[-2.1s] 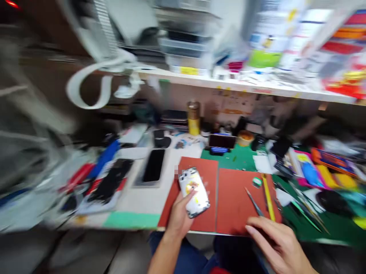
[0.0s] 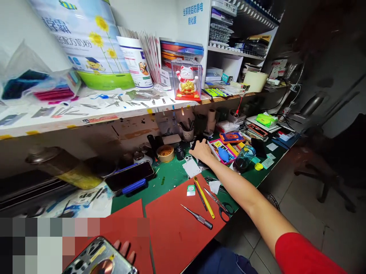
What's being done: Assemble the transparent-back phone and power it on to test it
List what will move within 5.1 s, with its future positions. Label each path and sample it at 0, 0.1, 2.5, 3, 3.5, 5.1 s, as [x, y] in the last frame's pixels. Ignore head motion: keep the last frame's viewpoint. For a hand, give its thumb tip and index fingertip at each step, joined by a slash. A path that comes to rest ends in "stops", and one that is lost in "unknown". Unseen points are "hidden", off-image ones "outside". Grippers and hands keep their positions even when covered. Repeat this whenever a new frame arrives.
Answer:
blue phone back glass panel: [198, 142] [191, 145] outside [139, 272] [196, 260] outside
right hand: [193, 148]/[197, 144] [191, 149]/[195, 144] [96, 241]/[117, 237] unknown

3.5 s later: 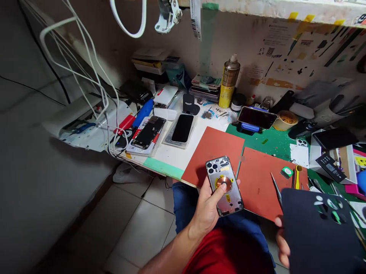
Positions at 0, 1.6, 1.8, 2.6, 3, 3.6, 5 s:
phone body with exposed copper coil: [224, 186] [236, 203] [240, 207] [242, 207] [231, 185] [233, 182] [234, 183]
blue phone back glass panel: [320, 236] [236, 202] [240, 206] [243, 206] [230, 185] [233, 182] [237, 183]
left hand: [227, 183]/[224, 171] [225, 192]/[229, 181] unknown
right hand: [293, 247]/[285, 208] [239, 200]/[242, 181] [244, 186]/[240, 179] [243, 185]/[243, 183] [242, 198]/[240, 189] [234, 203]/[236, 191] [253, 208]/[245, 197]

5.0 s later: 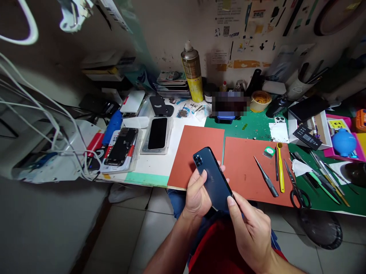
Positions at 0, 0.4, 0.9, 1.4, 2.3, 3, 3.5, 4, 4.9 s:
phone body with exposed copper coil: [213, 180] [214, 181] [215, 181] [219, 183] [220, 179] [220, 177] [222, 177] [221, 177] [218, 178]
blue phone back glass panel: [212, 180] [213, 181] [215, 181] [218, 183] [220, 179] [220, 177] [222, 177] [221, 177] [218, 178]
left hand: [207, 169]/[210, 163] [208, 170]/[211, 165] [208, 170]/[211, 165] [212, 171]/[215, 166] [224, 181]/[216, 164] [227, 177]/[218, 160] [232, 178]/[219, 160] [231, 181]/[217, 160] [228, 184]/[216, 161]
right hand: [232, 201]/[224, 191] [234, 204]/[226, 193] [227, 200]/[227, 194] [229, 197]/[226, 197] [232, 195]/[229, 192] [232, 193]/[227, 189] [229, 193]/[226, 182] [232, 192]/[226, 189] [238, 196]/[226, 191]

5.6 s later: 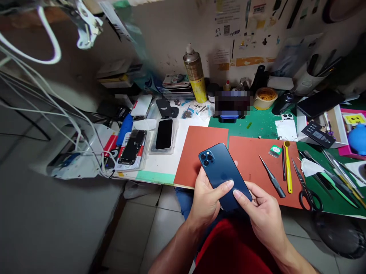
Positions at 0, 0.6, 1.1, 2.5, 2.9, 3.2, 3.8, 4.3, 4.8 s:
phone body with exposed copper coil: [225, 177] [224, 181] [220, 184] [218, 180] [219, 180] [217, 181] [204, 174] [195, 184] [193, 184]
blue phone back glass panel: [225, 177] [221, 182] [217, 186] [216, 181] [217, 181] [217, 182] [229, 172] [216, 143] [207, 148]
small strip of yellow tape: hidden hidden hidden hidden hidden hidden [207, 187] [198, 197] [196, 199]
left hand: [232, 178]/[220, 159] [219, 172]/[222, 162] [201, 172]/[222, 160] [217, 168]/[215, 153] [219, 169]/[214, 151] [222, 170]/[216, 152] [189, 161]/[209, 157] [199, 202]/[192, 162] [197, 201]/[193, 164]
right hand: [235, 194]/[231, 184] [237, 198]/[233, 186] [231, 193]/[223, 182] [224, 199]/[224, 183] [223, 204]/[225, 181] [221, 201]/[219, 182] [232, 194]/[231, 174] [218, 157]/[225, 145] [216, 169]/[216, 163]

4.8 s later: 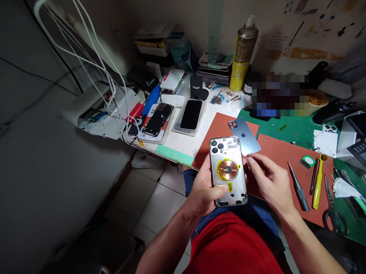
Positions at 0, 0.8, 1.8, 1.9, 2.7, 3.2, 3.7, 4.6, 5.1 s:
phone body with exposed copper coil: [228, 170] [232, 173] [230, 170] [230, 170] [230, 170] [231, 170] [231, 169] [226, 166] [223, 158]
small strip of yellow tape: [230, 186] [236, 190] [235, 184] [235, 184] [235, 185] [236, 186] [239, 182] [279, 151] hidden
left hand: [234, 188]/[227, 150] [240, 187]/[229, 151] [224, 160]/[223, 143] [227, 161]/[224, 143] [231, 160]/[227, 143] [230, 161]/[229, 144] [231, 159]/[227, 143] [222, 160]/[219, 146] [221, 159]/[218, 144]
right hand: [248, 161]/[245, 156] [240, 185]/[244, 166] [246, 197]/[236, 189] [247, 195]/[236, 187] [242, 197]/[233, 188] [241, 192]/[237, 190] [243, 187]/[239, 186] [292, 151]/[284, 156] [293, 145]/[287, 150]

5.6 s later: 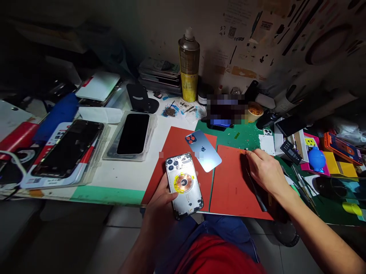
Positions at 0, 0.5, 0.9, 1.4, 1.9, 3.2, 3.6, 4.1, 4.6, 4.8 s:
phone body with exposed copper coil: [184, 186] [187, 184] [187, 183] [187, 183] [187, 183] [189, 182] [194, 184] [191, 186] stops
left hand: [180, 191]/[180, 166] [187, 202]/[183, 165] [191, 201]/[182, 164] [192, 201]/[184, 167] [192, 202]/[185, 166] [195, 202]/[183, 168] [202, 205]/[188, 171] stops
right hand: [251, 158]/[246, 156] [206, 204]/[201, 201] [198, 198]/[189, 194] [198, 195]/[190, 196] [197, 195]/[190, 193] [200, 199]/[194, 198] [203, 200]/[199, 201] [207, 203]/[203, 201] [208, 207]/[202, 202] [207, 208]/[203, 204]

